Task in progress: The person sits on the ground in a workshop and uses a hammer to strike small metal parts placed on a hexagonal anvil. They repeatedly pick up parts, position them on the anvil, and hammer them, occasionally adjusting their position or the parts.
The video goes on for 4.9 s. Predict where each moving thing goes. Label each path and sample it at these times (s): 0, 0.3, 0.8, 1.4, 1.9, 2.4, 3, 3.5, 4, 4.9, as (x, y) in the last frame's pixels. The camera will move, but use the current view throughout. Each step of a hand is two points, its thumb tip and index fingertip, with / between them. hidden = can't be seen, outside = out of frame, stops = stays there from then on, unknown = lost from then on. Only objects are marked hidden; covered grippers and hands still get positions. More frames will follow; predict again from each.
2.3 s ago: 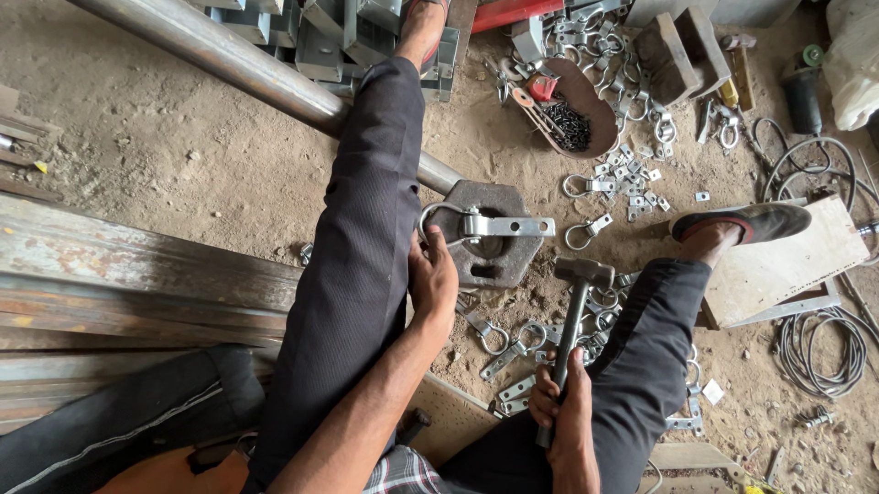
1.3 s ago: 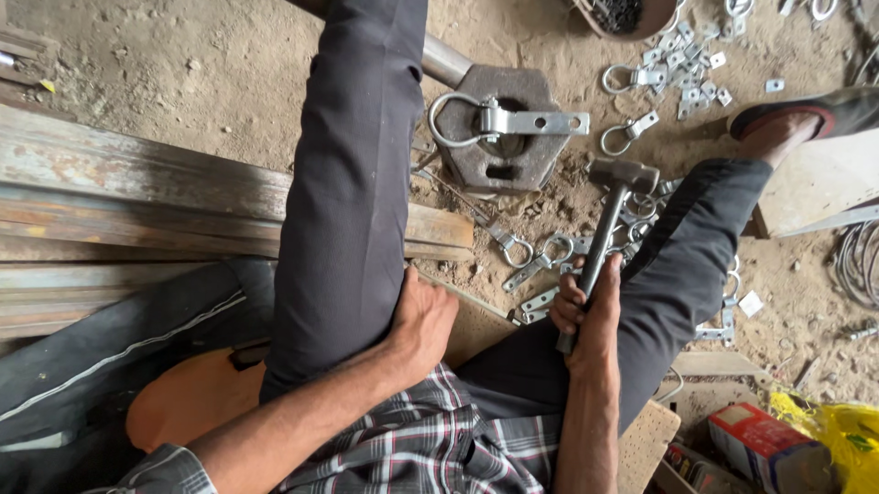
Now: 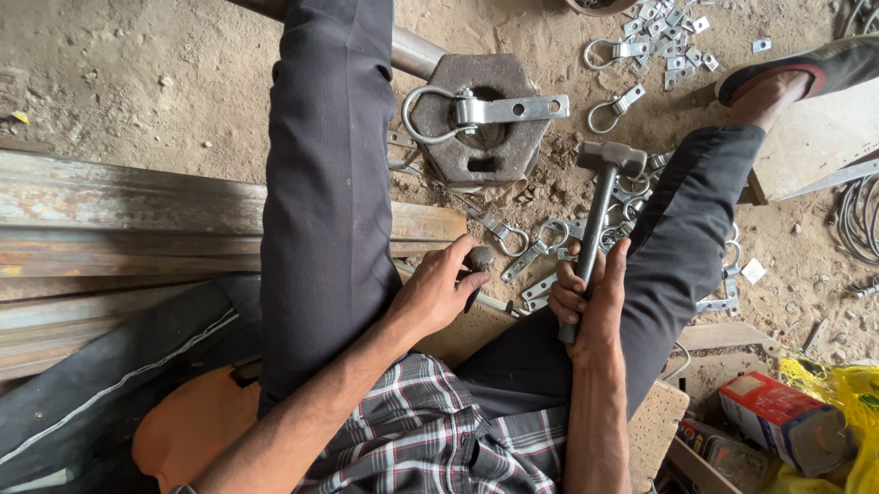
metal-handled hammer: (597, 217) (596, 218) (593, 215) (550, 337) (603, 340) (612, 330) (608, 331) (593, 358) (611, 352) (604, 337)
steel punch with mushroomed head: (475, 274) (474, 276) (481, 286) (487, 291) (465, 258) (469, 267) (478, 276) (487, 289) (462, 249) (463, 257)
left hand: (488, 275)/(479, 251) (485, 277)/(476, 250) (494, 304)/(485, 269) (499, 306)/(484, 289) (476, 263)/(468, 246) (481, 276)/(475, 256) (493, 293)/(489, 265) (497, 304)/(495, 285) (469, 258)/(468, 239) (482, 265)/(466, 251)
right hand: (627, 245)/(572, 255) (627, 245)/(571, 253) (608, 247)/(568, 258) (549, 407)/(549, 406) (605, 391)/(575, 397) (616, 386)/(585, 391) (612, 381)/(582, 390) (588, 418)/(580, 408) (607, 400)/(577, 403) (607, 388)/(575, 396)

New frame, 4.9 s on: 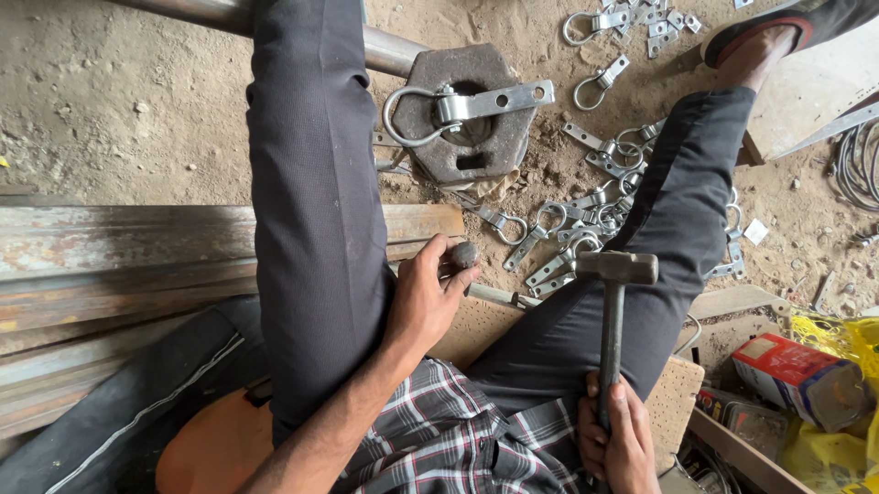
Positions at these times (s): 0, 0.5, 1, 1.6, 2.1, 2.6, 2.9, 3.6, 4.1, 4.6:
metal-handled hammer: (613, 327) (614, 327) (616, 327) (598, 307) (631, 304) (602, 305) (609, 301) stops
steel punch with mushroomed head: (460, 263) (460, 261) (462, 263) (474, 271) (466, 215) (500, 47) (511, 48) (541, 69) (455, 5) (391, 99)
left hand: (480, 268)/(463, 255) (478, 264)/(463, 247) (480, 271)/(468, 256) (487, 284)/(477, 270) (479, 222)/(469, 204) (511, 42)/(509, 34) (539, 56)/(530, 49) (550, 81)/(543, 70) (474, 20)/(485, 32) (425, 111)/(386, 104)
right hand: (621, 379)/(589, 389) (624, 380)/(592, 390) (624, 378)/(593, 389) (596, 383)/(588, 367) (629, 360)/(597, 372) (607, 367)/(584, 374) (614, 361)/(585, 371) (617, 352)/(590, 364) (616, 356)/(578, 367) (616, 358)/(602, 345)

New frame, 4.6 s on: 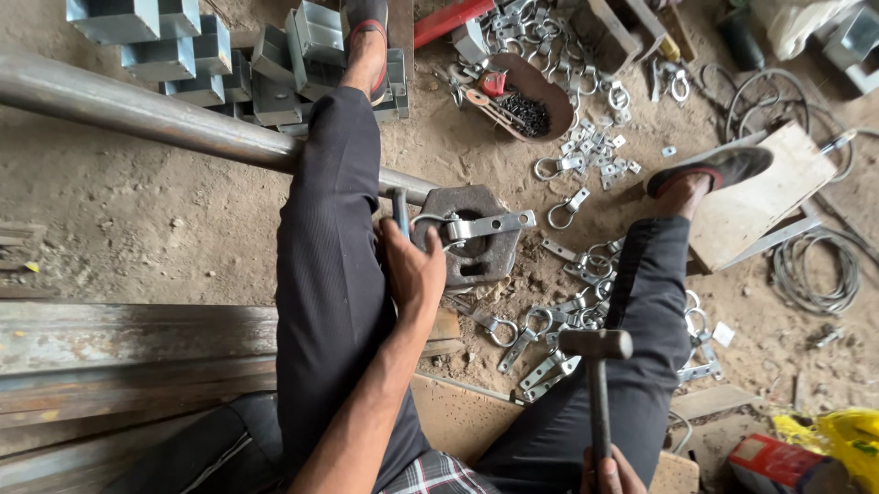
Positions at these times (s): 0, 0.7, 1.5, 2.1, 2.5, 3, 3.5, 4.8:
metal-handled hammer: (597, 394) (587, 399) (589, 396) (570, 333) (531, 233) (559, 303) (533, 313) (523, 311)
steel punch with mushroomed head: (401, 220) (405, 244) (410, 235) (409, 243) stops
ring clamp with perforated metal strap: (468, 228) (461, 241) (449, 237) (449, 242) (448, 242) stops
left hand: (430, 230)/(397, 222) (442, 249)/(441, 247) (424, 235)/(439, 249) (422, 241)/(437, 257) stops
right hand: (614, 457)/(599, 443) (609, 457)/(591, 458) (611, 448)/(589, 460) (589, 398)/(580, 392) (530, 280)/(532, 286) (562, 349)/(547, 360) (538, 356)/(536, 365) (523, 351)/(526, 358)

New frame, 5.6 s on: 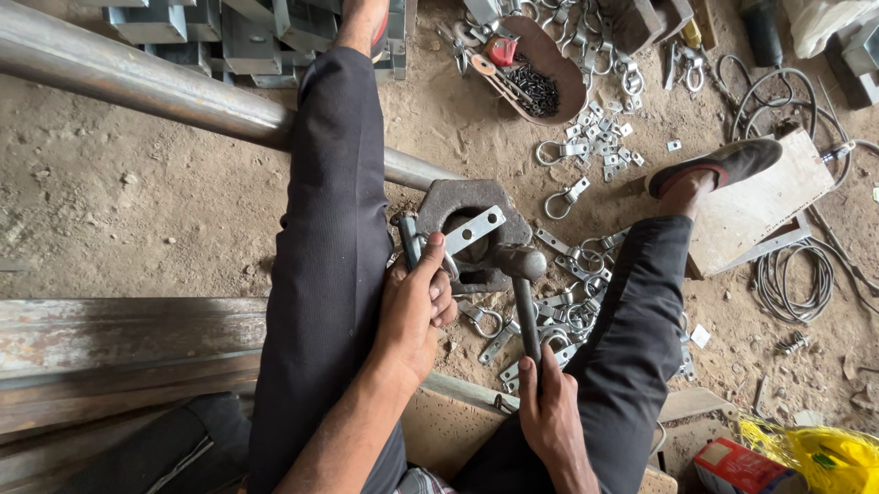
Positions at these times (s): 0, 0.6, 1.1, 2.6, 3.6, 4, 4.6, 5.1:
metal-handled hammer: (527, 318) (526, 314) (526, 314) (526, 317) (532, 329) (534, 338) stops
right hand: (526, 358)/(525, 363) (524, 360)/(523, 368) (522, 359)/(522, 368) (535, 356)/(523, 373) (566, 374)/(558, 379) (676, 401)/(691, 390) (646, 423)/(635, 387) (642, 402)/(653, 394)

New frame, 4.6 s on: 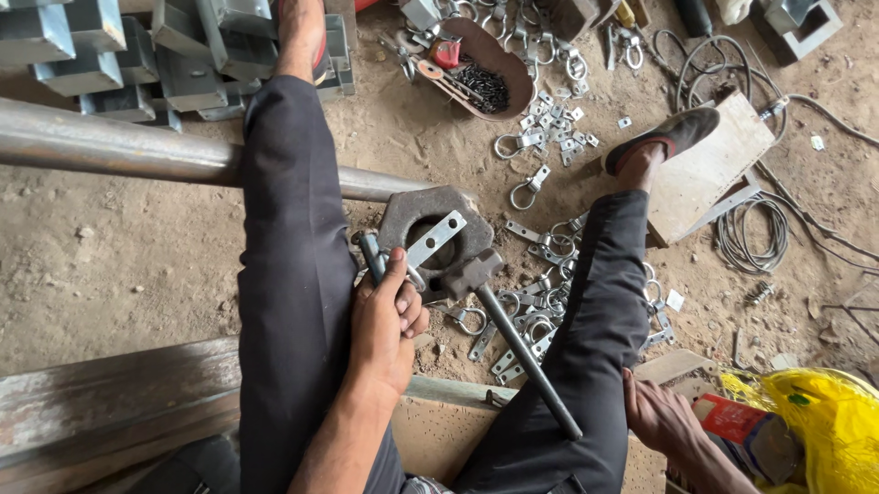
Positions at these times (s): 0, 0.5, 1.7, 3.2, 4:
metal-handled hammer: (511, 336) (511, 336) (511, 336) (490, 308) (626, 374)
steel punch with mushroomed head: (375, 262) (374, 258) (368, 252) (385, 260) (366, 288)
left hand: (397, 255)/(403, 285) (396, 251)/(400, 288) (382, 248)/(393, 267) (408, 263)/(411, 283) (370, 268)/(387, 283)
right hand: (636, 394)/(621, 361) (627, 376)/(637, 366) (584, 331)/(576, 324) (482, 336)/(489, 340) (632, 375)/(632, 370)

